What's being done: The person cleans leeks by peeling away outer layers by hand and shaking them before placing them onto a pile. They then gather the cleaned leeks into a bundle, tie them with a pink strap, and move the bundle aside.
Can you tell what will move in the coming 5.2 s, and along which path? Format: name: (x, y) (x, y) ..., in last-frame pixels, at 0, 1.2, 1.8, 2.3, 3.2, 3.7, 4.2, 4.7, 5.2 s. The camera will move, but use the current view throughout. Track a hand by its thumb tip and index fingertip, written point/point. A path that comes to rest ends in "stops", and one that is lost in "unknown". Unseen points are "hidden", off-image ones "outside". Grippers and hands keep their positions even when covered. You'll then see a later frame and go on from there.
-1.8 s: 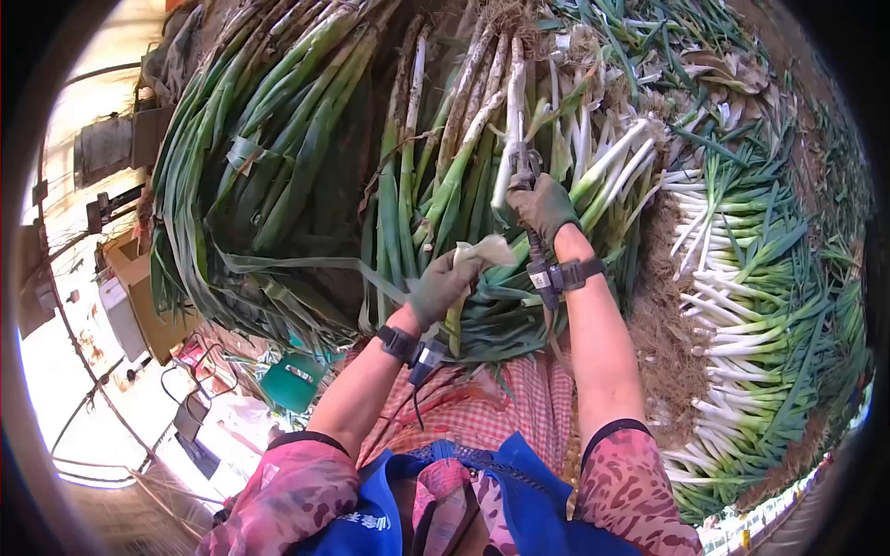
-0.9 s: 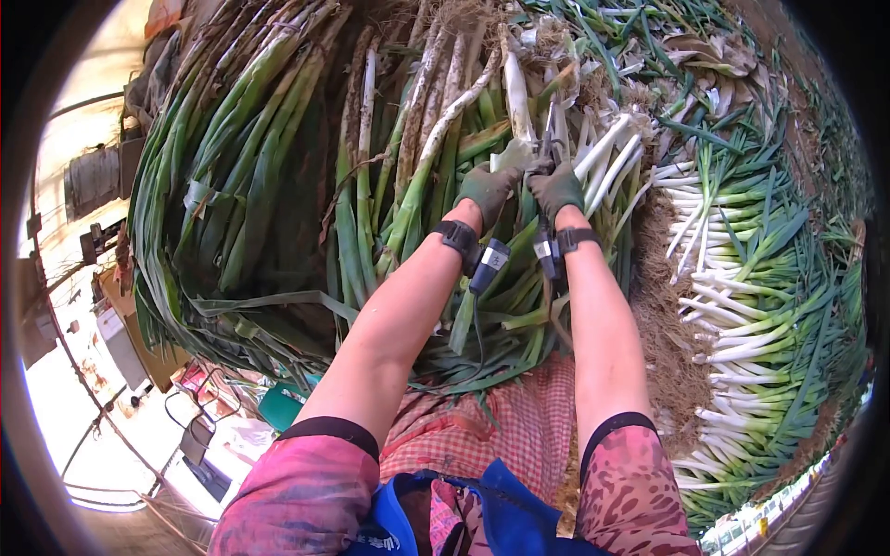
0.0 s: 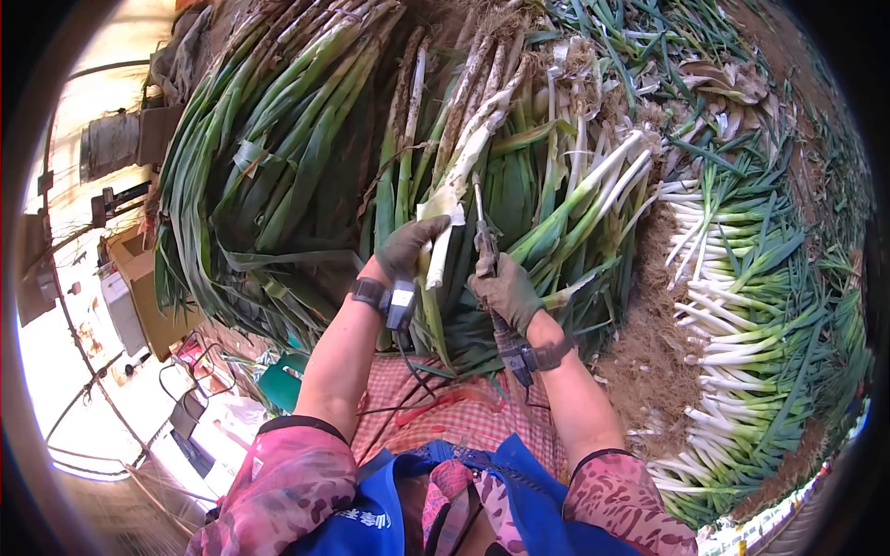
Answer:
metal air blow gun with hose: (485, 250) (580, 384) (302, 479) (346, 417) (427, 304) (497, 303) (459, 292) (446, 272) (480, 182)
leek with broken stalk: (434, 250) hidden (241, 450) (226, 394) hidden hidden hidden hidden hidden
leek with curved stalk: hidden hidden hidden hidden hidden (411, 190) (426, 189) (432, 188) (438, 182)
right hand: (473, 270)/(484, 265) (557, 410)/(568, 397) (343, 525)/(331, 479) (428, 401)/(433, 388) (403, 301)/(407, 266) (478, 324)/(476, 330) (437, 326)/(456, 325) (430, 297)/(456, 297) (460, 204)/(487, 208)

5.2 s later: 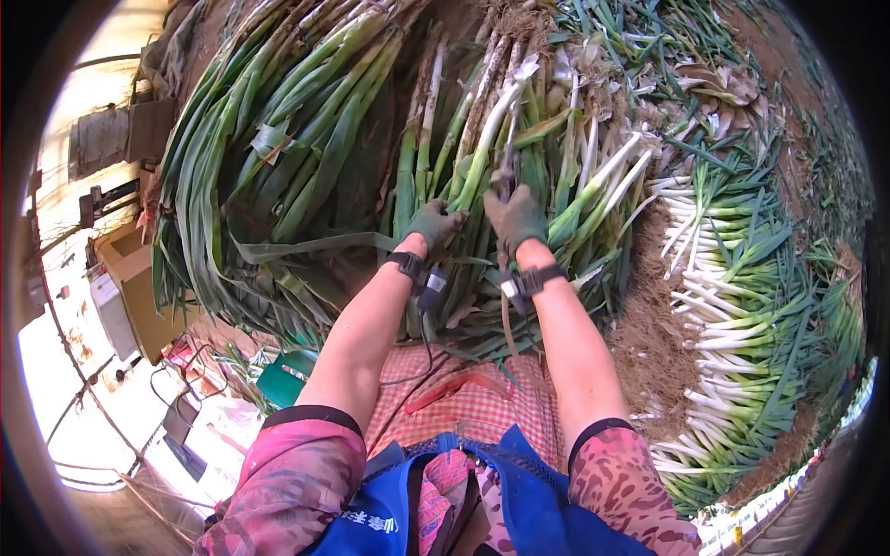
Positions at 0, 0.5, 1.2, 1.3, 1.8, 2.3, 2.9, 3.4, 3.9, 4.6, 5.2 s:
metal air blow gun with hose: (505, 175) (544, 158) (494, 280) (497, 261) (499, 170) (501, 147) (527, 237) (534, 238) (534, 224) (526, 166) (527, 265)
leek with curved stalk: (474, 174) (510, 185) (558, 200) (558, 200) (558, 200) (558, 200) hidden hidden hidden hidden hidden
long leek: hidden (466, 179) (483, 190) (481, 190) (480, 198) (487, 213) (556, 200) (556, 200) (556, 200) hidden hidden
long leek: hidden hidden hidden hidden hidden hidden (498, 159) (530, 168) (525, 169) (516, 186) (565, 187)
left hand: (462, 215)/(450, 209) (501, 257)/(486, 253) (482, 235)/(471, 230) (481, 237)/(476, 230) (481, 251)/(478, 241) (486, 268)/(479, 256) (493, 210)/(477, 199) (517, 211)/(497, 200) (511, 211)/(500, 204) (497, 230)/(489, 225) (475, 207)/(463, 202)
right hand: (486, 196)/(509, 200) (529, 178)/(550, 186) (485, 305)/(507, 305) (488, 285)/(509, 285) (491, 201)/(516, 197) (486, 176)/(511, 175) (522, 263)/(539, 259) (521, 264)/(538, 262) (524, 245)/(540, 246) (524, 199)/(541, 192) (517, 292)/(531, 290)

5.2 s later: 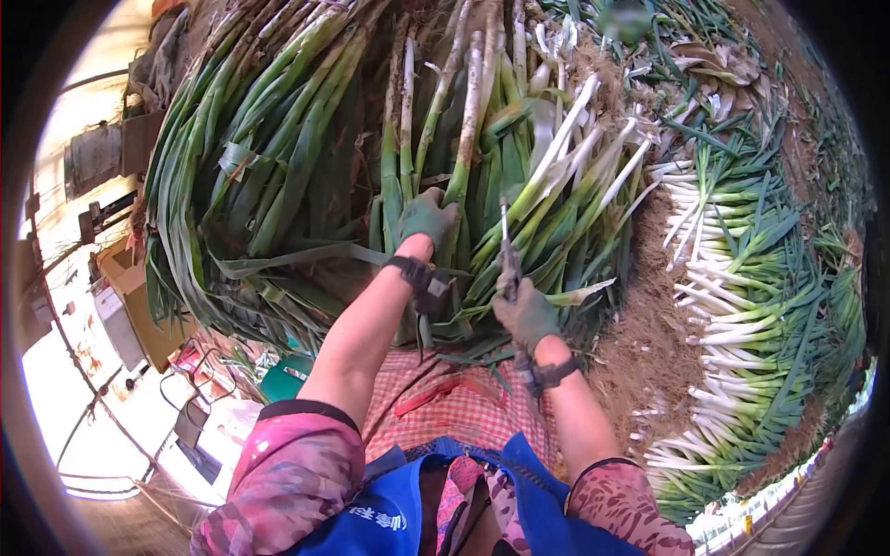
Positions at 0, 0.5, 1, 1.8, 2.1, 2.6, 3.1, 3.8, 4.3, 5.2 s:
metal air blow gun with hose: (509, 267) (479, 234) (484, 244) (473, 165) (570, 186) (489, 237) (496, 190) (483, 162) (569, 249) (484, 264)
thick leek: (459, 178) (454, 176) (457, 184) (466, 228) (530, 252) (561, 206) (561, 206) (561, 206) hidden hidden
long leek: hidden hidden hidden hidden (460, 147) (459, 144) (483, 202) (486, 206) (550, 197) (550, 197)
thick leek: (389, 167) (389, 167) (389, 167) (389, 167) (389, 167) (389, 167) (389, 167) (389, 167) (411, 173) (485, 161)
slender leek: (406, 167) (406, 167) (406, 167) (406, 167) (406, 167) (406, 167) (406, 167) (406, 167) (427, 169) (459, 175)
left hand: (453, 207)/(441, 202) (458, 223)/(440, 210) (453, 224)/(449, 216) (468, 262)/(468, 257) (484, 251)/(468, 223) (463, 192)/(437, 174) (487, 254)/(482, 246) (486, 248)/(477, 236) (422, 224)/(406, 208) (487, 239)/(470, 229)
right hand: (498, 296)/(516, 293) (470, 261)/(492, 257) (477, 268)/(499, 262) (473, 201)/(498, 191) (543, 205)/(562, 203) (479, 268)/(500, 260) (489, 223)/(511, 214) (481, 199)/(502, 191) (564, 273)/(583, 267) (475, 287)/(498, 284)

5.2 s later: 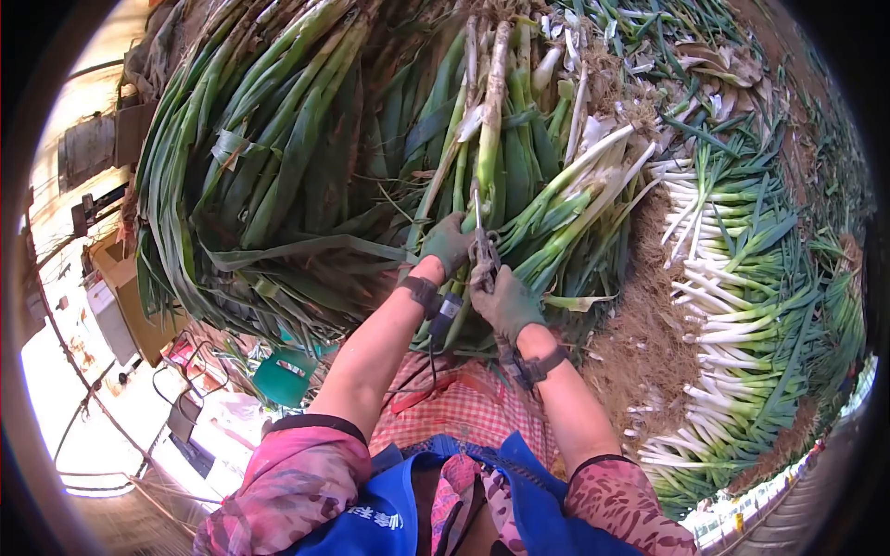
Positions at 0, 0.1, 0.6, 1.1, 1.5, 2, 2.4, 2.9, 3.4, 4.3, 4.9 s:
metal air blow gun with hose: (484, 259) (489, 229) (501, 228) (518, 124) (529, 178) (509, 270) (488, 211) (482, 160) (577, 220) (484, 165) (485, 133)
thick leek: (488, 153) (496, 157) (490, 176) (489, 185) (526, 219) (557, 180) (557, 180) (557, 180) (557, 180) (557, 180) hidden
slender leek: (459, 170) (459, 170) (459, 170) (459, 170) (459, 170) (488, 179) (476, 172) (476, 211) (527, 209) (544, 172) hidden
thin leek: hidden hidden hidden hidden hidden (447, 151) (447, 151) (447, 151) (447, 151) (467, 199) (467, 199)
left hand: (487, 232)/(469, 222) (489, 237)/(469, 226) (492, 241)/(472, 222) (491, 253)/(477, 237) (522, 272)/(514, 250) (502, 231)/(494, 231) (487, 237)/(491, 232) (490, 258)/(488, 252) (506, 244)/(489, 217) (482, 251)/(471, 246) (483, 265)/(471, 259)
right hand: (475, 282)/(498, 279) (477, 258)/(499, 252) (490, 258)/(511, 253) (508, 154)/(524, 154) (529, 209)/(548, 201) (502, 301)/(522, 294) (484, 243)/(508, 231) (486, 194)/(506, 184) (564, 244)/(585, 237) (476, 197)/(497, 192) (477, 165)/(501, 163)

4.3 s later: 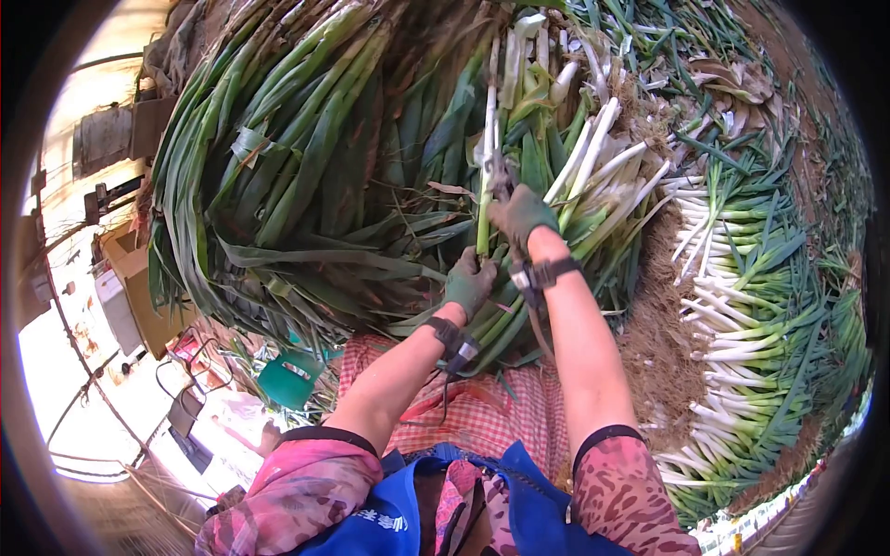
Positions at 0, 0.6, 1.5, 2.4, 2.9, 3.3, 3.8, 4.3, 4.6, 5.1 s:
metal air blow gun with hose: (501, 177) (503, 145) (590, 257) (479, 179) (472, 212) (487, 261) (441, 262) (430, 124) (438, 205) (445, 258)
thin leek: (484, 208) (484, 209) (607, 229) hidden hidden hidden hidden hidden hidden hidden
handful of unpeeled leeks: hidden hidden hidden (227, 95) (233, 172) (345, 203) (361, 134) stops
left hand: (495, 261)/(485, 256) (496, 276)/(484, 270) (585, 325)/(578, 311) (198, 153)/(156, 140) (314, 240)/(290, 223) (410, 243)/(394, 233) (423, 242)/(419, 228) (430, 250)/(429, 236) (423, 250)/(428, 242) (411, 240)/(420, 237)
right hand: (493, 208)/(512, 204) (494, 176)/(517, 175) (588, 284)/(603, 271) (467, 202)/(491, 191) (454, 237)/(482, 223) (465, 288)/(483, 279) (432, 291)/(452, 284) (417, 155)/(444, 154) (428, 234)/(452, 224) (434, 285)/(462, 282)

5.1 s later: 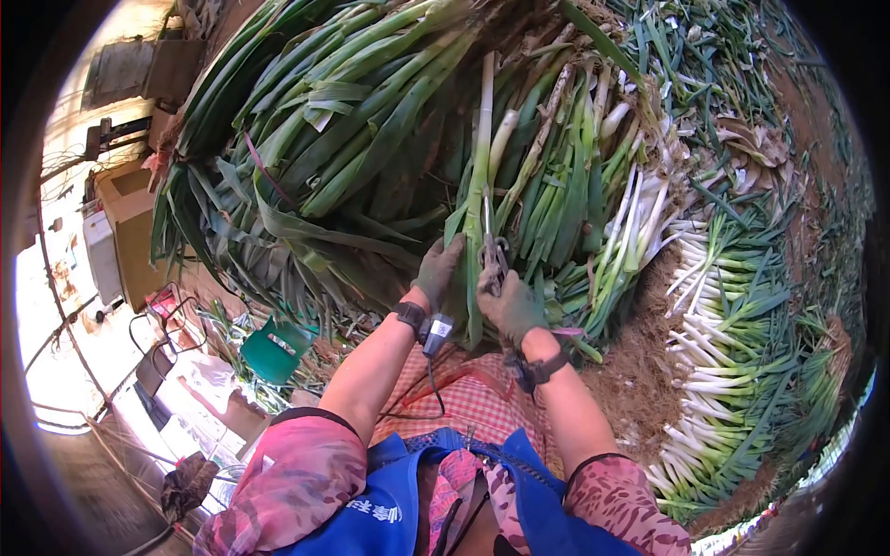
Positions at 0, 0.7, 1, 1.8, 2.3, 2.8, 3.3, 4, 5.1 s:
metal air blow gun with hose: (492, 263) (562, 228) (531, 241) (541, 184) (504, 291) (500, 301) (499, 251) (609, 272) (518, 290)
thick leek with roots: hidden (547, 196) (498, 204) (512, 222) hidden hidden hidden hidden hidden
leek with split stalk: (498, 150) (498, 150) (498, 150) (498, 150) (482, 184) (481, 182) (476, 202) (376, 238) (473, 214)
left hand: (461, 239)/(464, 237) (532, 282)/(514, 257) (490, 237)/(500, 253) (488, 249)/(475, 241) (472, 259)/(456, 247) (484, 262)/(475, 253) (477, 271)/(474, 262) (388, 328)/(383, 303) (488, 284)/(488, 277)
right hand: (481, 287)/(501, 287) (545, 226)/(531, 231) (517, 274)/(522, 273) (528, 208)/(542, 202) (497, 316)/(510, 311) (495, 327)/(513, 317) (489, 278)/(513, 273) (590, 289)/(603, 290) (514, 309)/(529, 313)

